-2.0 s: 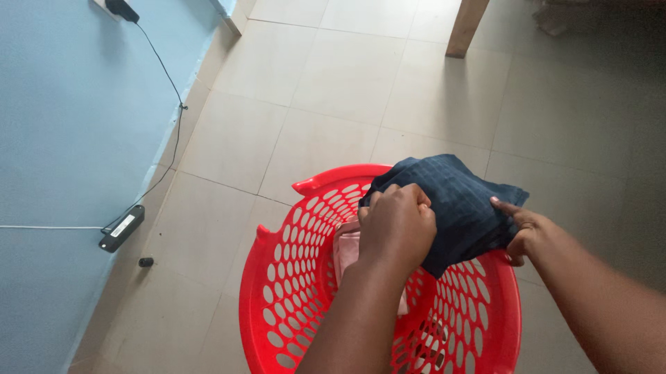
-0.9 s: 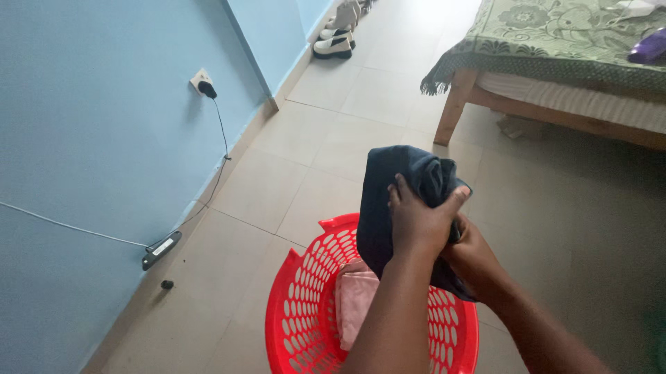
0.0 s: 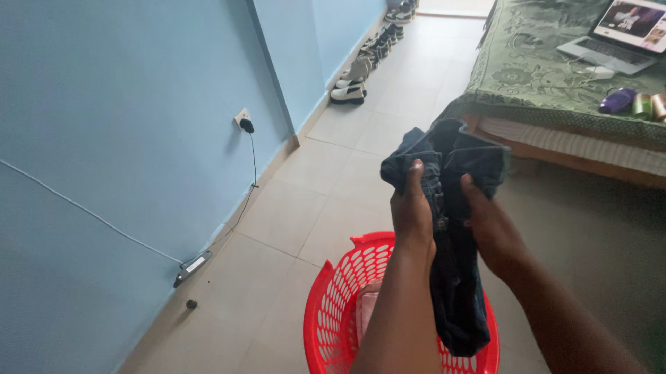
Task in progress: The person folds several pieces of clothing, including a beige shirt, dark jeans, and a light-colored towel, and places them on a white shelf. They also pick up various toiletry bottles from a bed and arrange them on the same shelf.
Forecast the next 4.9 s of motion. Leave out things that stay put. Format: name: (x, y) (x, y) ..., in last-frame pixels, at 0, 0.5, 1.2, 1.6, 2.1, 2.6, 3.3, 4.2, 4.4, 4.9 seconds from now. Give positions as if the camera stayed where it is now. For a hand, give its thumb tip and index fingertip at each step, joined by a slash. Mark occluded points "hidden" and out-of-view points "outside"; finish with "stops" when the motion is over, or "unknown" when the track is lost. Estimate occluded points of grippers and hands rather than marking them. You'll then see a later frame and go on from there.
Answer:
folded dark blue jeans: (453, 229) (452, 223) (478, 203) (478, 224) (470, 213) (467, 209) (530, 221) hidden hidden hidden
left hand: (415, 163)/(426, 160) (425, 145)/(440, 153) (467, 128)/(472, 133) (504, 119)/(470, 120) (444, 135)/(415, 134) (424, 141)/(427, 140) (496, 168)/(496, 140) unknown
right hand: (467, 181)/(448, 187) (456, 186)/(440, 199) (498, 149)/(472, 153) (491, 167)/(478, 166) (537, 132)/(506, 151) (573, 132)/(540, 156) (620, 177)/(642, 164) unknown

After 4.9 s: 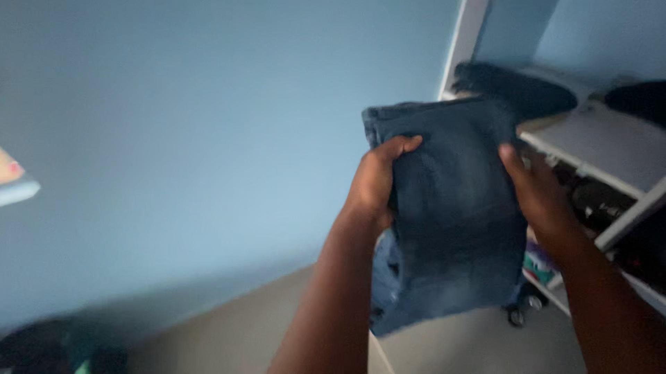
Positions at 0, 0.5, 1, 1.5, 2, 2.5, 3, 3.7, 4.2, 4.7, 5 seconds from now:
folded dark blue jeans: (453, 213) (501, 132) (528, 104) (523, 109) (547, 93) (530, 117) (519, 117) (510, 114) (512, 103) (517, 110) (517, 111)
left hand: (415, 140)/(411, 152) (478, 64)/(490, 75) (479, 53)/(484, 60) (454, 83)/(458, 89) (480, 53)/(485, 57) (488, 76)/(467, 97) (500, 116)/(488, 124) (497, 137)/(494, 146) (481, 110)/(470, 114) (477, 96)/(469, 97) (461, 102)/(460, 104)
right hand: (506, 151)/(498, 170) (540, 153)/(535, 183) (578, 136)/(553, 155) (566, 115)/(577, 121) (588, 122)/(605, 100) (558, 156)/(563, 133) (553, 157)/(557, 136) (525, 130)/(541, 120) (508, 128)/(509, 117) (506, 137)/(510, 133) (504, 118)/(509, 125)

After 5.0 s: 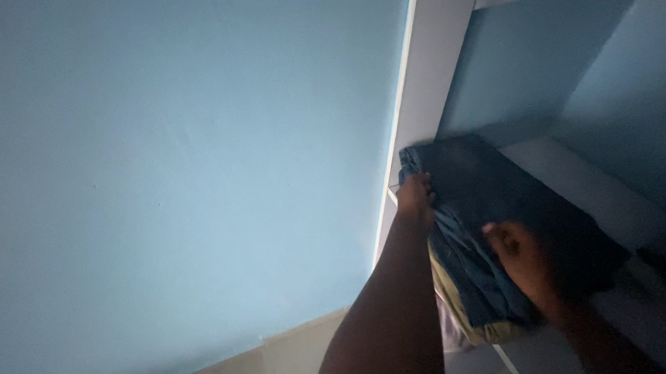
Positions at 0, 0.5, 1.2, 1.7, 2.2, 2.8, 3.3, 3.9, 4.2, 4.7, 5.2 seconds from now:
folded dark blue jeans: (510, 216) (498, 223) (493, 219) (516, 204) (546, 178) (579, 159) (588, 162) (584, 165) (586, 165) stops
folded khaki garment: (454, 301) (441, 300) (430, 267) (458, 243) (488, 216) (514, 196) (529, 199) (525, 197) (527, 198) (527, 199) (522, 184)
folded dark jeans with metal button: (473, 299) (424, 233) (424, 225) (452, 207) (479, 180) (501, 163) (515, 167) (513, 167) (513, 168) (513, 166) (512, 159)
left hand: (425, 173)/(424, 174) (396, 200)/(403, 195) (392, 235)/(403, 235) (450, 236)/(458, 237) (472, 260)/(474, 258) (491, 249)/(492, 249) (502, 250)/(502, 250) (516, 249)/(515, 251) (515, 249)/(512, 250) (521, 255)/(515, 254) (515, 260)/(508, 258)
right hand: (484, 231)/(492, 237) (422, 257)/(460, 197) (451, 252)/(461, 197) (474, 235)/(484, 186) (495, 208)/(506, 164) (518, 191)/(528, 153) (528, 196)/(540, 155) (562, 193)/(586, 215) (553, 195)/(588, 201) (540, 198)/(570, 177) (517, 209)/(528, 181)

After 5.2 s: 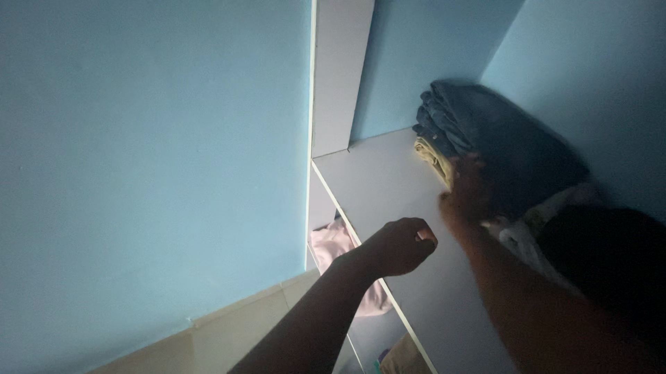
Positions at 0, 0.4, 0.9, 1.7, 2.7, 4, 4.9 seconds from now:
folded khaki garment: (440, 166) (451, 180) (451, 180) (451, 180) hidden hidden hidden
folded dark jeans with metal button: (440, 142) (448, 155) (448, 155) hidden hidden hidden hidden
left hand: (432, 244)/(428, 242) (415, 241)/(414, 241) (374, 216)/(371, 212) (158, 206)/(164, 216) unknown
right hand: (446, 193)/(457, 166) (436, 208)/(443, 189) (364, 183)/(371, 180) (143, 206)/(162, 213) unknown

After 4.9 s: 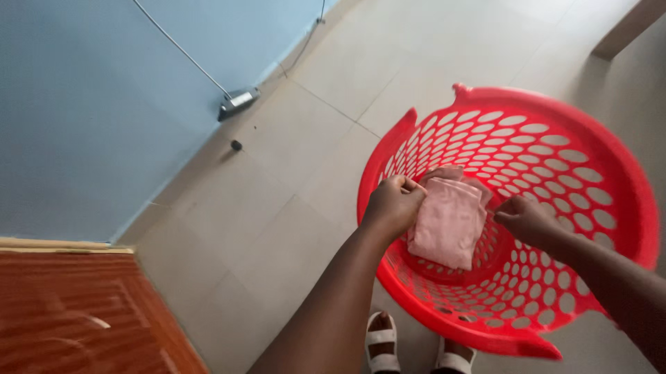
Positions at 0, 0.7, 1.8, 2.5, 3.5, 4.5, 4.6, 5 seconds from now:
folded pale pink cloth: (450, 220) (450, 220) (469, 139) (442, 160) (562, 184) hidden hidden hidden
left hand: (423, 191)/(416, 194) (439, 146)/(432, 146) (461, 152)/(443, 146) (426, 159)/(423, 181) (629, 54)/(561, 66) unknown
right hand: (495, 218)/(496, 218) (473, 193)/(485, 202) (470, 176)/(468, 189) (466, 145)/(454, 155) (646, 77)/(542, 114) unknown

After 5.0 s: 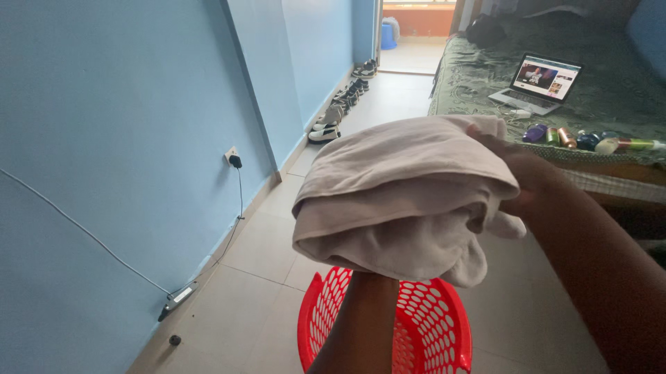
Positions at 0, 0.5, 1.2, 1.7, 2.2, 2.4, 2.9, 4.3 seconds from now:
folded pale pink cloth: (404, 192) (409, 172) (526, 208) (568, 273) (661, 326) outside (649, 346) outside
left hand: (351, 191)/(398, 169) (352, 161)/(403, 142) (387, 168)/(459, 149) (511, 200)/(560, 198) (640, 285)/(634, 242) (639, 313)/(657, 258) (630, 263)/(648, 233) (637, 169)/outside
right hand: (454, 169)/(469, 135) (491, 142)/(443, 169) (650, 211)/(626, 222) outside outside outside outside outside

